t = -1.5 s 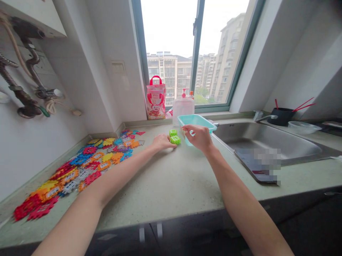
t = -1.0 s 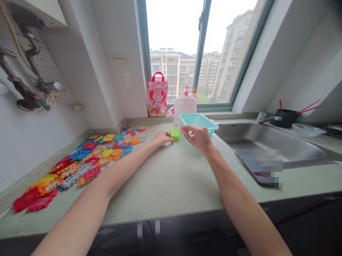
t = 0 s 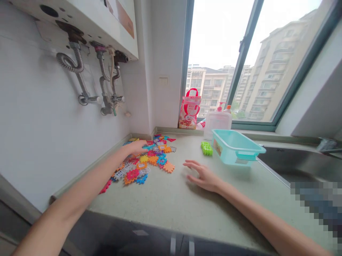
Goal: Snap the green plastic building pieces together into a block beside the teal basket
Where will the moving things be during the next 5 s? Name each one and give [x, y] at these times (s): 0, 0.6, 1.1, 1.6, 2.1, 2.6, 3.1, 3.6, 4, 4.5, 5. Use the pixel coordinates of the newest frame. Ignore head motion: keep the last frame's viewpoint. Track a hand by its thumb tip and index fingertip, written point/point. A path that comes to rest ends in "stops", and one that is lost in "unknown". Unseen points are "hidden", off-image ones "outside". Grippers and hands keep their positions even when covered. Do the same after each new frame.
green square building piece: hidden hidden hidden hidden hidden [158, 134] [155, 141] [151, 144] [150, 140] [161, 136] [195, 171]
blue building piece: hidden [127, 155] [127, 155] [127, 155] [132, 150] [127, 139] [129, 152] hidden hidden hidden hidden
pile of colorful building pieces: [142, 161] [142, 161] [133, 161] [133, 162] [139, 162] [137, 161] [138, 163] [137, 164] [138, 163] [136, 161] [136, 160]
left hand: [146, 151]/[149, 147] [129, 149]/[132, 149] [122, 142]/[127, 141] [121, 139]/[124, 140] [135, 158]/[129, 148] [129, 140]/[129, 136] [127, 165]/[132, 148] [131, 137]/[133, 135] [129, 156]/[130, 150] [113, 186]/[117, 168] [111, 165]/[111, 164]
right hand: [187, 176]/[181, 165] [153, 149]/[151, 147] [154, 139]/[160, 137] [155, 145]/[158, 145] [155, 144]/[156, 138] [157, 134]/[155, 132] [153, 142]/[148, 141] [147, 147]/[147, 145] [146, 144]/[145, 141] [155, 138]/[150, 135] [199, 174]/[188, 171]

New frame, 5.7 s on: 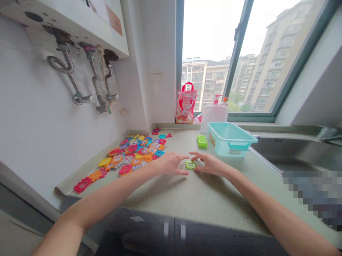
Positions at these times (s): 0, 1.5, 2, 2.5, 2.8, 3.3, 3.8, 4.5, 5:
green square building piece: [190, 165] [202, 136] [202, 136] hidden hidden hidden hidden hidden hidden
orange gear piece: [161, 163] [161, 163] [161, 163] [161, 163] [161, 163] [161, 163] [161, 163] [159, 162] [184, 165]
left hand: [188, 175]/[189, 160] [202, 132]/[200, 132] [182, 135]/[182, 135] [126, 145]/[131, 143] [109, 153]/[114, 151] [107, 158]/[114, 157] [96, 193]/[93, 179] [148, 165]/[149, 160] [151, 157]/[148, 153]
right hand: [195, 169]/[187, 154] [204, 167]/[198, 158] [201, 155]/[200, 151] [199, 150]/[199, 150] [198, 150]/[198, 149] [197, 150]/[196, 148] [184, 158]/[183, 156] [163, 169]/[160, 161] [188, 166]/[186, 162]

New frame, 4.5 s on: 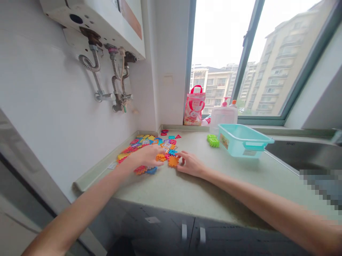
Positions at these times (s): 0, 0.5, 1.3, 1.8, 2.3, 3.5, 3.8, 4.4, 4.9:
orange gear piece: [173, 161] [199, 164] [198, 161] [199, 160] [198, 160] [195, 166] [194, 166] [197, 160] [202, 156]
orange gear piece: [161, 157] [162, 153] [162, 154] [190, 167] [195, 169] [192, 169] [192, 169] [196, 163] [202, 159]
orange piece with white window: hidden hidden hidden hidden [154, 160] [154, 160] [154, 160] [154, 160] [156, 147]
left hand: [164, 163]/[164, 158] [165, 156]/[162, 152] [163, 159]/[164, 154] [189, 172]/[191, 163] [192, 174]/[191, 165] [189, 174]/[190, 167] [190, 173]/[190, 167] [172, 158]/[165, 154] [160, 154]/[152, 153]
right hand: [179, 168]/[175, 159] [204, 165]/[201, 162] [203, 161]/[199, 161] [202, 164]/[195, 156] [198, 165]/[195, 158] [195, 174]/[188, 165] [194, 174]/[188, 165] [199, 164]/[194, 159] [201, 159]/[198, 148]

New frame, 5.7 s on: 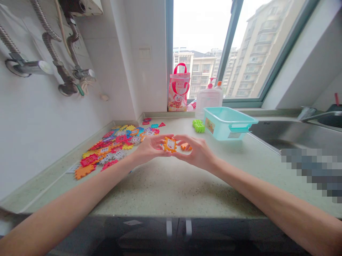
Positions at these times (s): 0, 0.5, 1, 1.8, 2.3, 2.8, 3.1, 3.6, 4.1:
orange gear piece: [185, 146] [185, 146] [185, 146] [186, 146] [189, 141] [193, 137] stops
orange gear piece: [185, 149] [185, 149] [185, 148] [186, 149] [189, 143] [194, 140] stops
orange piece with white window: [170, 145] [187, 140] [186, 143] [186, 143] [189, 138] [193, 135] stops
orange piece with white window: hidden hidden hidden [110, 175] [110, 175] [109, 169] [106, 156] [173, 146] [166, 140]
left hand: [173, 156]/[175, 137] [174, 158]/[175, 145] [173, 159]/[175, 151] [143, 131]/[143, 124] [109, 180]/[112, 165] [109, 172]/[110, 169] [113, 154]/[111, 158] [173, 142]/[167, 149] [171, 141]/[167, 143]
right hand: [172, 154]/[172, 140] [191, 144]/[187, 138] [189, 147]/[186, 141] [190, 150]/[188, 145] [191, 144]/[192, 141] [195, 138]/[198, 133] [190, 136]/[186, 128] [177, 153]/[173, 141] [174, 152]/[169, 141]

